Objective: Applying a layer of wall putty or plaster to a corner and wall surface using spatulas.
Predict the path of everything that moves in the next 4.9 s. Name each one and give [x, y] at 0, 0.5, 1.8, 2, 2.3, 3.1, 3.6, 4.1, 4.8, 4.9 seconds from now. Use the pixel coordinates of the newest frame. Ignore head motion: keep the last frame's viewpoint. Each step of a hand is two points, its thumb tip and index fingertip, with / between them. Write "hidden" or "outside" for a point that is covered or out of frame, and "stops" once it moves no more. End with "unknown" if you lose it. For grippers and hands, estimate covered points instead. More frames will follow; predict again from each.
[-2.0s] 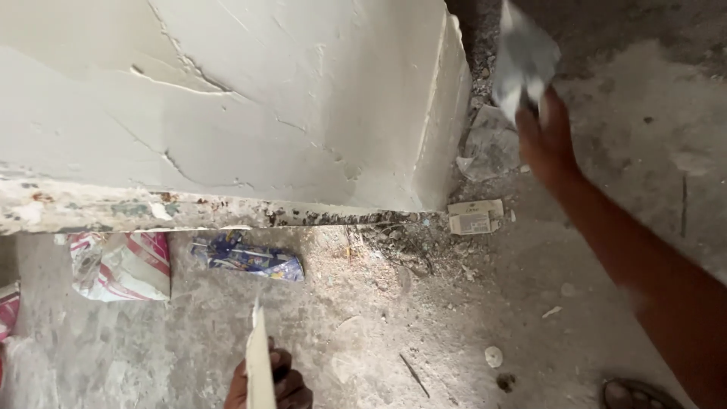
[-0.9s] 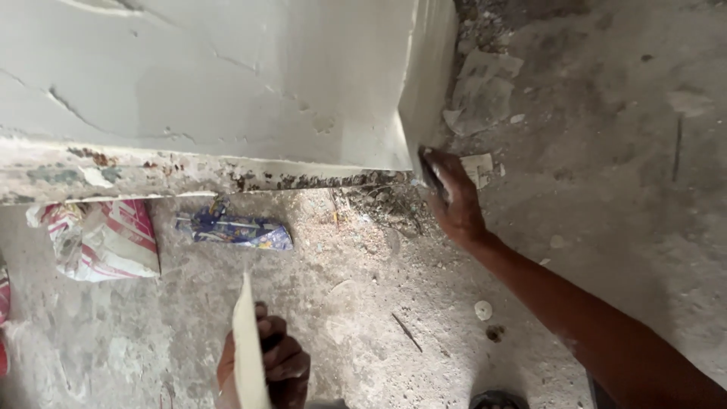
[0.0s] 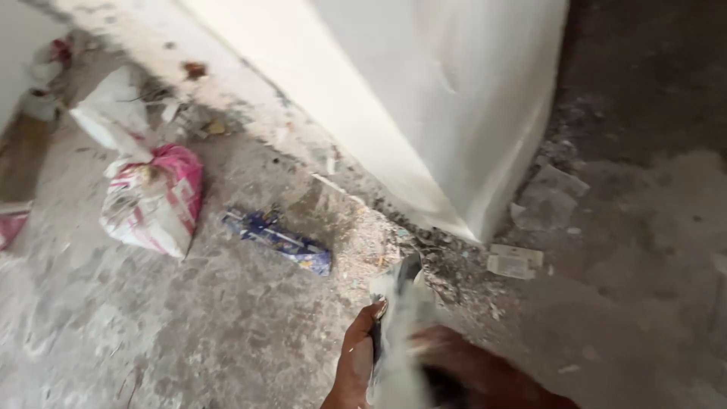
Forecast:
steel putty blade with dark grip: [407, 347] [561, 312] [617, 117] [604, 97] [572, 117] [486, 215] [521, 298] [458, 347] [580, 128] [563, 136]
wide rectangular putty-covered steel blade: [392, 312] [390, 312] [356, 348] [339, 351] [311, 354] [354, 336] [377, 353] [319, 333] [296, 334] [295, 329]
left hand: [376, 303]/[401, 310] [341, 303]/[353, 284] [323, 325]/[326, 309] [306, 331]/[313, 318] [272, 345]/[282, 330] [317, 305]/[336, 304] [361, 300]/[381, 313] [305, 312]/[332, 316] [282, 327]/[306, 313] [283, 323]/[308, 309]
right hand: [443, 382]/[426, 344] [538, 350]/[538, 331] [605, 159]/[608, 142] [600, 134]/[599, 111] [569, 142]/[572, 111] [473, 243]/[487, 225] [494, 337]/[490, 320] [484, 342]/[471, 326] [568, 142]/[581, 109] [552, 157]/[567, 123]

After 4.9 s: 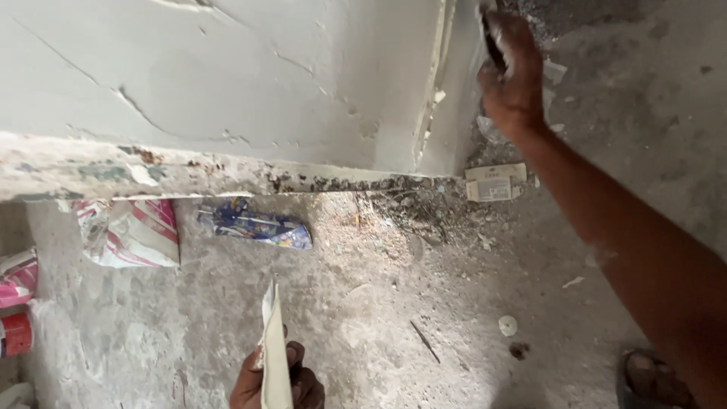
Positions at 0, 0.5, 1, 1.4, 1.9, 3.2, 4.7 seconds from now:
steel putty blade with dark grip: [486, 34] [444, 135] [481, 221] [513, 302] [502, 279] outside [419, 212]
wide rectangular putty-covered steel blade: [274, 350] [306, 329] [359, 317] [401, 351] [369, 353] [368, 330] [353, 328]
left hand: [260, 349]/[281, 326] [291, 300]/[316, 303] [327, 281]/[349, 277] [352, 305]/[387, 300] [311, 334]/[322, 307] [326, 329]/[332, 307] [302, 305]/[329, 303]
right hand: [486, 63]/[481, 19] [451, 169]/[456, 147] [478, 270]/[483, 259] [475, 332]/[463, 298] [510, 297]/[501, 277] [550, 46]/[568, 15] [431, 242]/[421, 224]

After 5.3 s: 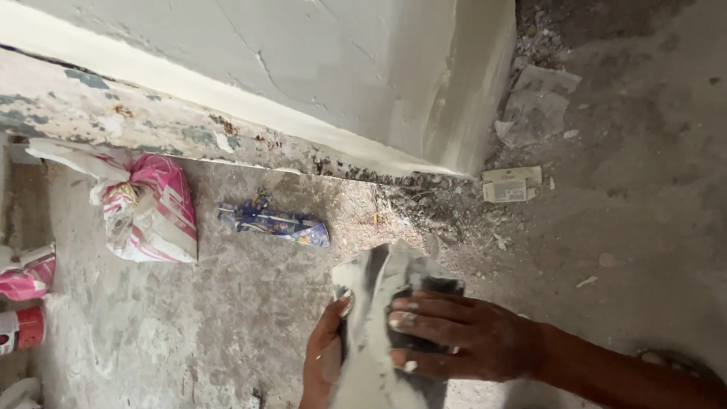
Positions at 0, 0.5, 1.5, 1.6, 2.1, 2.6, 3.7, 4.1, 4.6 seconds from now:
steel putty blade with dark grip: [403, 329] [550, 7] [448, 135] [439, 140] [495, 214] [413, 324] [532, 173] outside outside
wide rectangular putty-covered steel blade: [366, 312] [320, 333] [330, 317] [331, 317] [347, 325] [344, 316] [391, 328] [385, 324] [361, 331]
left hand: [337, 302]/[365, 300] [295, 323]/[315, 316] [305, 288]/[330, 283] [307, 284]/[333, 279] [314, 289]/[330, 285] [319, 300]/[340, 286] [353, 312]/[353, 297] [343, 316]/[349, 300] [314, 317]/[326, 295]
right hand: [417, 367]/[397, 356] [548, 65]/[547, 39] [451, 154]/[457, 127] [447, 172]/[453, 146] [481, 276]/[477, 270] [439, 343]/[420, 336] [539, 226]/[544, 220] outside [486, 12]/outside

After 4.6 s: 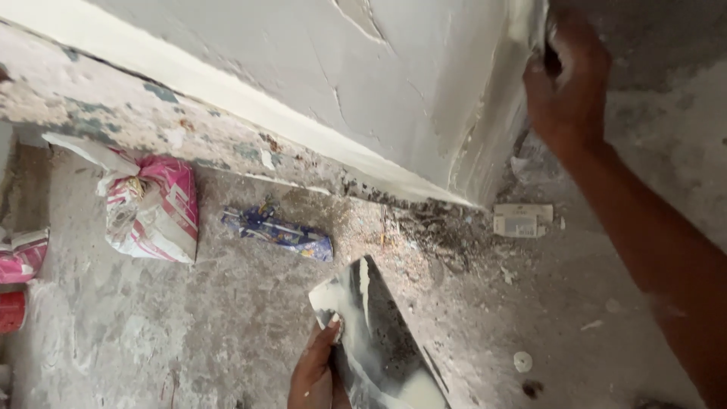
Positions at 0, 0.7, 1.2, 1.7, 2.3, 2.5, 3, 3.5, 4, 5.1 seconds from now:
steel putty blade with dark grip: [538, 28] [440, 175] [429, 336] [526, 229] [546, 19] [521, 54] [454, 161] [494, 249] [433, 332] [511, 263]
wide rectangular putty-covered steel blade: [375, 339] [375, 323] [375, 338] [322, 328] [321, 338] [322, 334] [345, 323] [352, 326] [321, 325] [416, 326]
left hand: [332, 320]/[342, 299] [329, 298]/[348, 306] [355, 306]/[380, 310] [304, 317]/[332, 319] [303, 319]/[335, 325] [305, 310]/[336, 314] [328, 286]/[357, 289] [333, 292]/[361, 289] [302, 316]/[312, 302] [390, 318]/[392, 297]
right hand: [538, 58]/[537, 43] [443, 219]/[446, 192] [465, 356]/[458, 316] [532, 258]/[518, 247] [537, 39]/[549, 9] [509, 85]/[529, 34] [452, 207]/[471, 170] [487, 317]/[479, 313] [454, 353]/[438, 337] [551, 296]/[525, 271]

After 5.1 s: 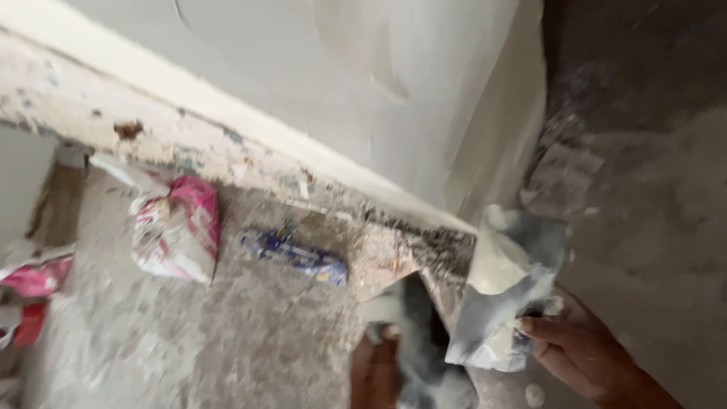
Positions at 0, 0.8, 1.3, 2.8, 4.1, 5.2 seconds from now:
steel putty blade with dark grip: [508, 290] [556, 25] [500, 97] [391, 358] [555, 44] [428, 280]
wide rectangular putty-covered steel blade: [415, 347] [389, 352] [390, 350] [417, 313] [333, 348] [354, 352]
left hand: [389, 336]/[392, 316] [353, 337]/[358, 320] [344, 325]/[351, 306] [389, 325]/[411, 334] [311, 333]/[339, 330] [333, 317]/[361, 316]
right hand: [545, 323]/[522, 298] [566, 51]/[588, 6] [499, 129]/[499, 96] outside/[398, 379] [543, 66]/[547, 16] [461, 323]/[453, 287]

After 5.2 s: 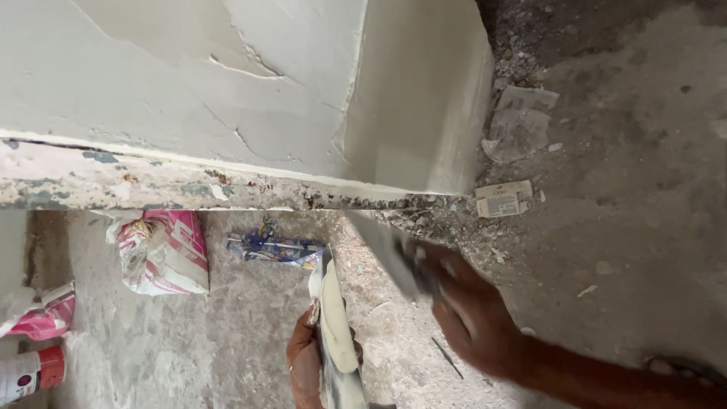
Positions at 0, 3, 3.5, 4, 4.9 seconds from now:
steel putty blade with dark grip: [389, 256] [543, 321] [662, 275] [478, 389] [501, 139]
wide rectangular putty-covered steel blade: [337, 339] outside outside outside outside
left hand: [311, 309]/[340, 303] [357, 384]/[385, 357] outside outside outside/[363, 396]
right hand: [429, 290]/[410, 258] [546, 335]/[526, 307] [664, 356]/[671, 346] outside [503, 189]/[511, 161]

